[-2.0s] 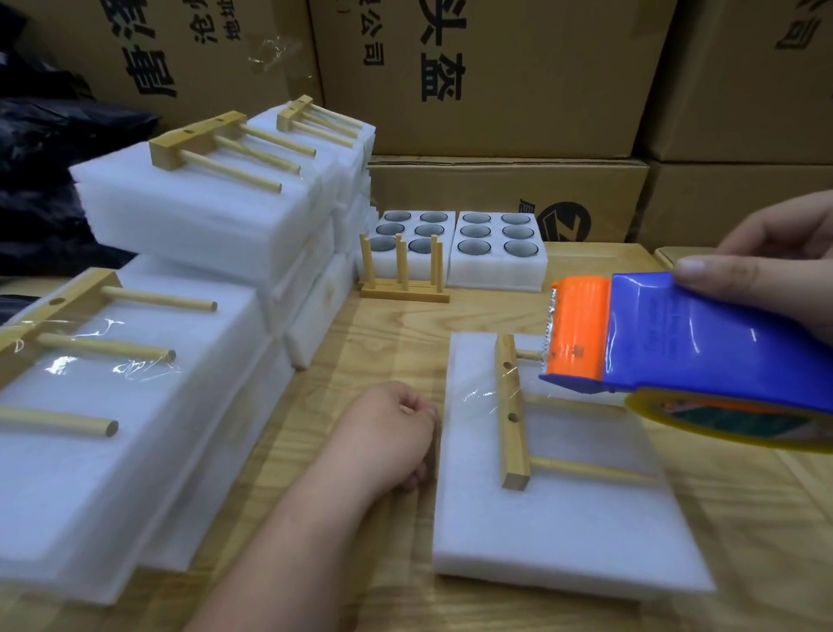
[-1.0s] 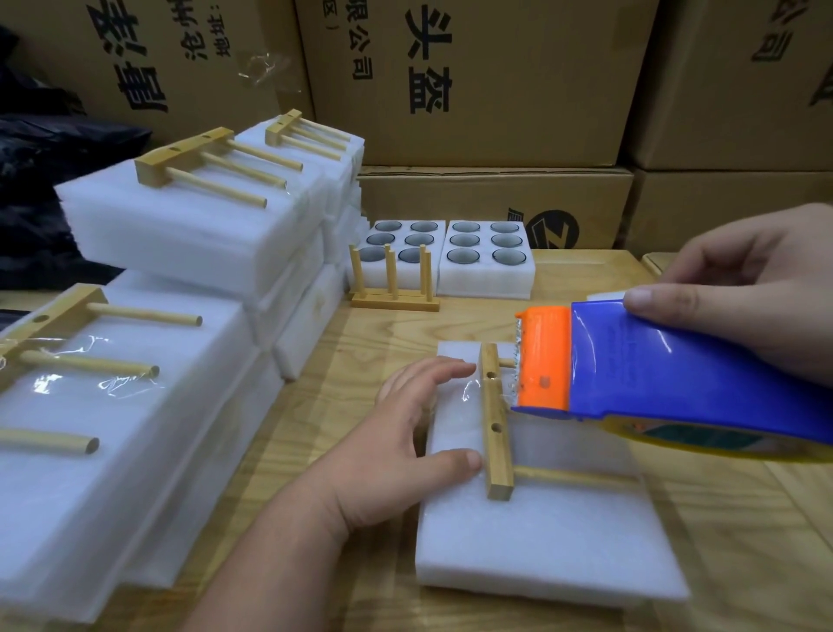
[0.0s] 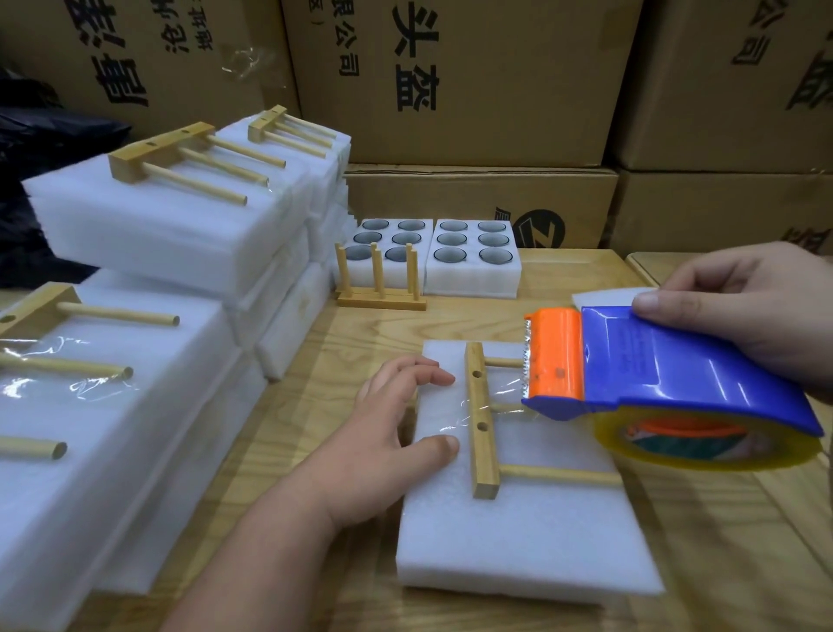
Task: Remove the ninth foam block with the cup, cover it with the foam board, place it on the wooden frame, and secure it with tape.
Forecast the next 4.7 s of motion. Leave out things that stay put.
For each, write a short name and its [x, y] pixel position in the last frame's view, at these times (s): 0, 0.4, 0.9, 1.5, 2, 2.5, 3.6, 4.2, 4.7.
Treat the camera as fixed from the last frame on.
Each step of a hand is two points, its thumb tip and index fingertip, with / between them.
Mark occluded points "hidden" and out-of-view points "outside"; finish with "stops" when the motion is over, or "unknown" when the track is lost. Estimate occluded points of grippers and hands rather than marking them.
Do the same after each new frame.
blue and orange tape dispenser: [670, 381] [665, 380] [645, 361] [624, 358] [631, 367] [729, 393] [685, 396] [630, 412] [651, 442]
left hand: [452, 443]/[458, 380] [583, 433]/[546, 309] [603, 416]/[577, 355] [598, 410]/[549, 341] [599, 429]/[549, 351] [592, 428]/[551, 343] [584, 415]/[595, 390] [585, 423]/[579, 392] [581, 429]/[584, 389]
right hand: [644, 307]/[646, 328] [634, 305]/[626, 322] [700, 214]/[636, 287] [670, 416]/[597, 311] [687, 406]/[602, 297] [799, 453]/[695, 337] [697, 406]/[605, 343] [632, 391]/[604, 361] [624, 410]/[608, 384]

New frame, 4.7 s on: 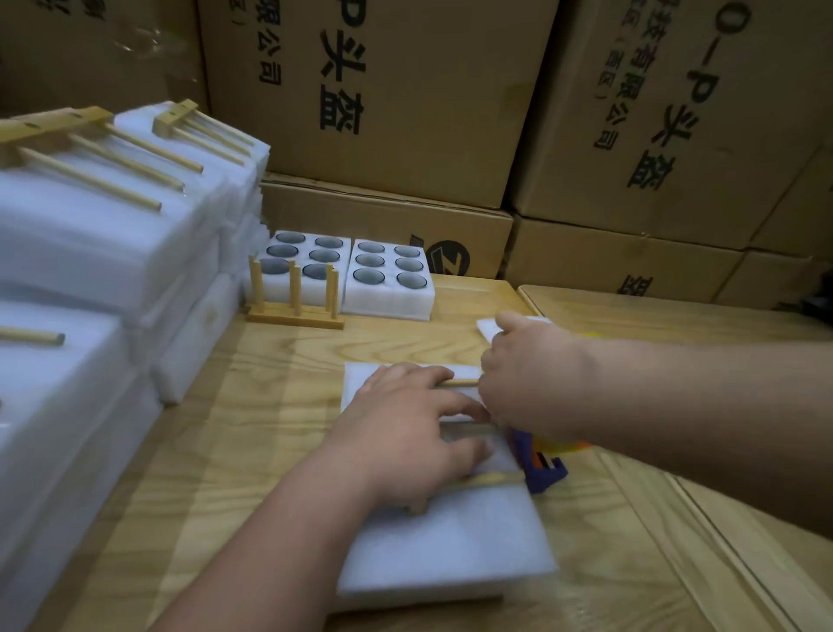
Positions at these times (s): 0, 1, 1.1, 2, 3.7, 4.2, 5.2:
blue and orange tape dispenser: [543, 450] [617, 427] [615, 429] [620, 439] stops
covered foam block with wooden rack on top: [440, 482] [440, 482] [440, 482] [435, 477] [428, 477] [428, 478] [305, 468]
left hand: [490, 442]/[492, 406] [336, 354]/[364, 324] [328, 387]/[325, 356] [344, 426]/[345, 395] [338, 396]/[343, 381] [302, 412]/[346, 448] outside/[398, 582]
right hand: [522, 423]/[509, 401] [617, 476]/[651, 426] [614, 471]/[654, 417] [478, 420]/[489, 394] [527, 388]/[490, 387] [516, 412]/[479, 451] [463, 431]/[436, 445]

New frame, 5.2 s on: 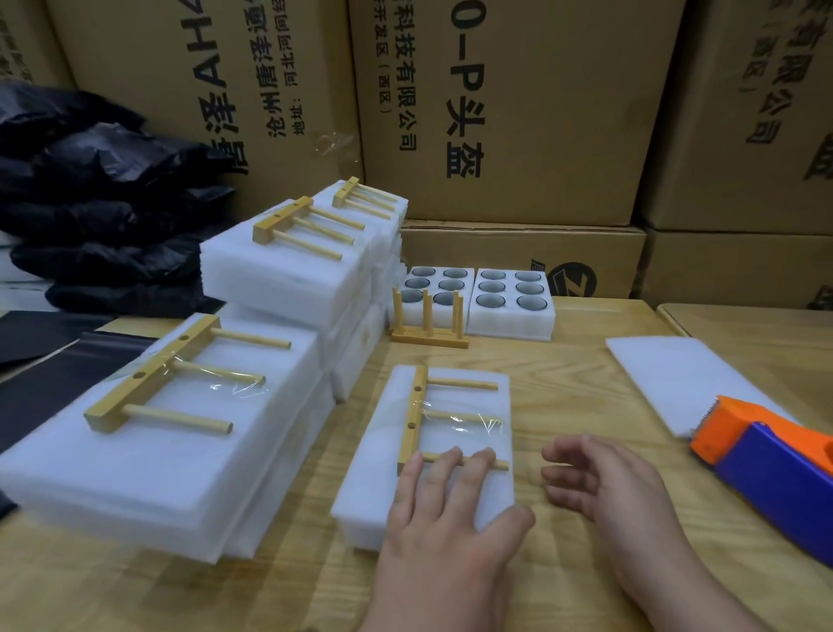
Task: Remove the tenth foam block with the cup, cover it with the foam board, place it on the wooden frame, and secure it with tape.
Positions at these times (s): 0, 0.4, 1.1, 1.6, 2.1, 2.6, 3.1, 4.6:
covered foam block with wooden rack on top: [436, 450] [411, 418] [383, 397] stops
foam block with six cups: [512, 301] [512, 301] [512, 301] [512, 301] [512, 301] [515, 307] [543, 364] [562, 414]
left hand: outside/[515, 560] [468, 539]/[491, 486] [565, 474]/[563, 463] [517, 394]/[533, 401] [526, 400]/[538, 394] [529, 405]/[545, 401] [502, 387]/[512, 379] [519, 386]/[522, 360]
right hand: [581, 442]/[553, 452] [564, 446]/[543, 458] [591, 446]/[570, 452] [533, 408]/[525, 419] [498, 333]/[504, 299] [517, 345]/[515, 315] [572, 376]/[570, 385] [585, 358]/[579, 352]

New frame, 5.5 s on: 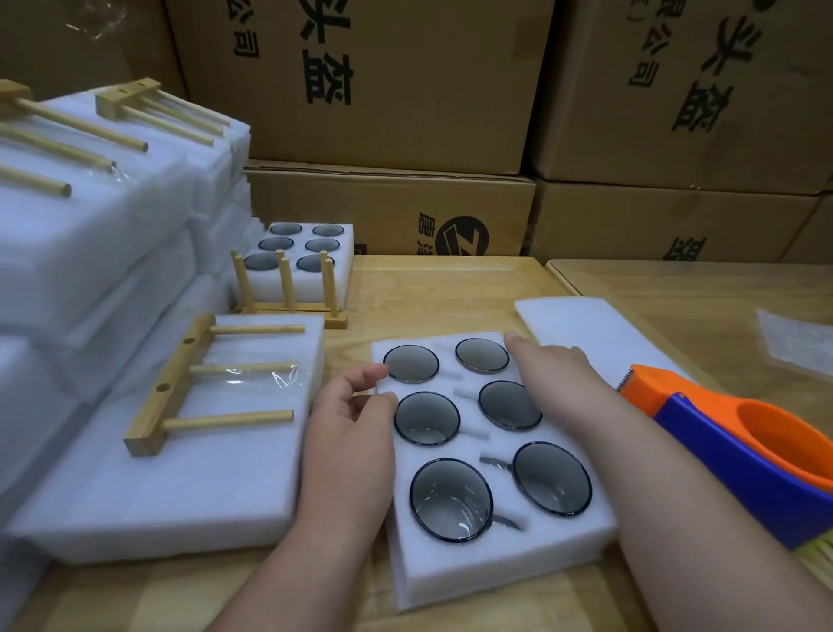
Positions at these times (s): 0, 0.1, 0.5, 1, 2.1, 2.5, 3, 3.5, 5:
blue and orange tape dispenser: [739, 450] [739, 450] [739, 450] [720, 459] [817, 450] stops
thin white foam sheet: [592, 339] [592, 339] [592, 339] [592, 339] [592, 339] [576, 333] [573, 305] [558, 299] [502, 419]
left hand: [386, 395]/[391, 369] [388, 394]/[393, 368] [389, 393]/[397, 370] [391, 395]/[399, 374] [391, 394]/[401, 374] [388, 394]/[400, 378] [388, 398]/[400, 377] [385, 390]/[404, 371] [405, 388]/[410, 347]
right hand: [511, 327]/[528, 352] [512, 333]/[541, 357] [525, 326]/[527, 363] [613, 371]/[678, 366] [582, 368]/[597, 334] [524, 368]/[569, 348] [604, 303]/[597, 271] [604, 290]/[618, 266] [549, 384]/[521, 336]

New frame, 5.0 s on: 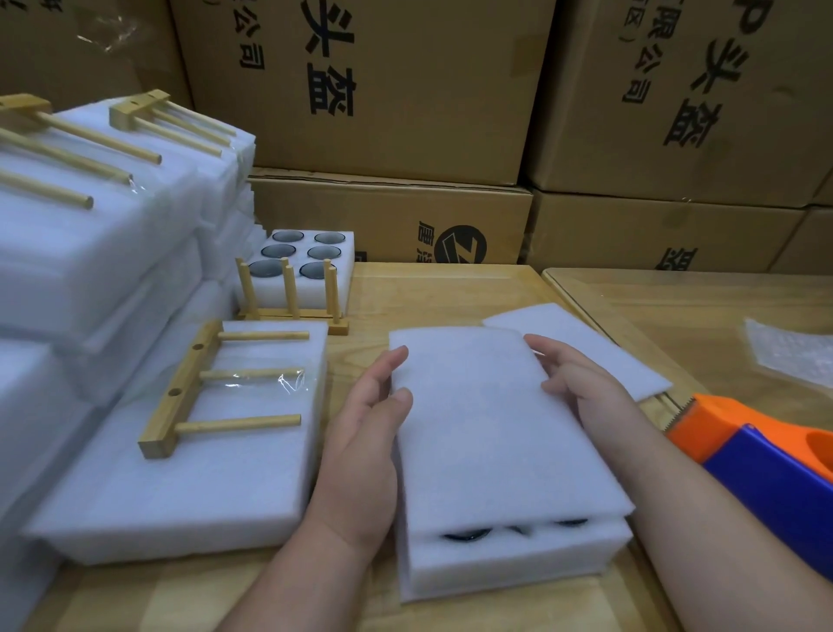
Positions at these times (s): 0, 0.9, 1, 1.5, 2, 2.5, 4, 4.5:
thin white foam sheet: [501, 424] [506, 435] [506, 435] [505, 433] [514, 442] stops
wooden three-peg rack: [293, 306] [293, 306] [293, 306] [293, 306] [293, 306] [293, 306] [503, 372] [472, 401]
left hand: [408, 393]/[413, 354] [404, 424]/[417, 363] [406, 426]/[417, 364] [401, 419]/[407, 366] [402, 419]/[405, 362] [403, 427]/[419, 378] [404, 423]/[413, 369] [403, 421]/[417, 368]
right hand: [546, 390]/[519, 344] [541, 390]/[511, 343] [543, 391]/[510, 345] [543, 397]/[509, 348] [401, 274]/[382, 269] [289, 255]/[286, 249] [565, 370]/[546, 366] [537, 404]/[523, 401]

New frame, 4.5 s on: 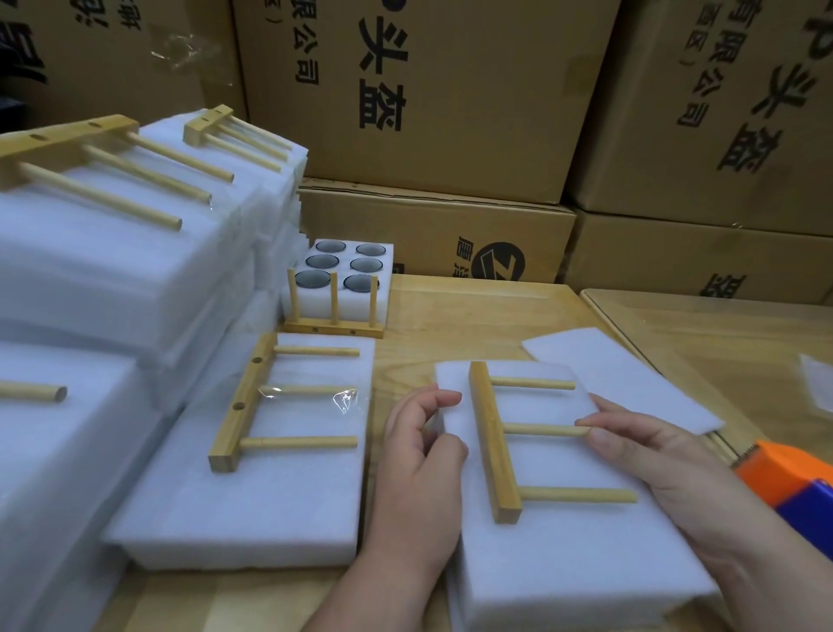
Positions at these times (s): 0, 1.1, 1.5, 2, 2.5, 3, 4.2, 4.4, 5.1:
blue and orange tape dispenser: [800, 495] [800, 495] [800, 495] [800, 495] outside hidden hidden hidden hidden
foam block with six cups: [566, 554] [571, 558] [590, 596] [584, 600] stops
thin white foam sheet: [560, 476] [558, 481] [579, 526] [601, 536] stops
wooden three-peg rack: [523, 431] [541, 444] [560, 484] [564, 492] stops
left hand: [456, 449]/[472, 396] [499, 448]/[451, 373] [503, 488]/[471, 406] [450, 626]/[454, 472] outside/[441, 514] outside/[675, 495] [587, 305]/[616, 323] [591, 343]/[610, 379] [577, 310]/[582, 354]
right hand: [593, 441]/[577, 437] [625, 423]/[580, 382] [640, 444]/[607, 409] outside [820, 584]/outside outside outside outside outside

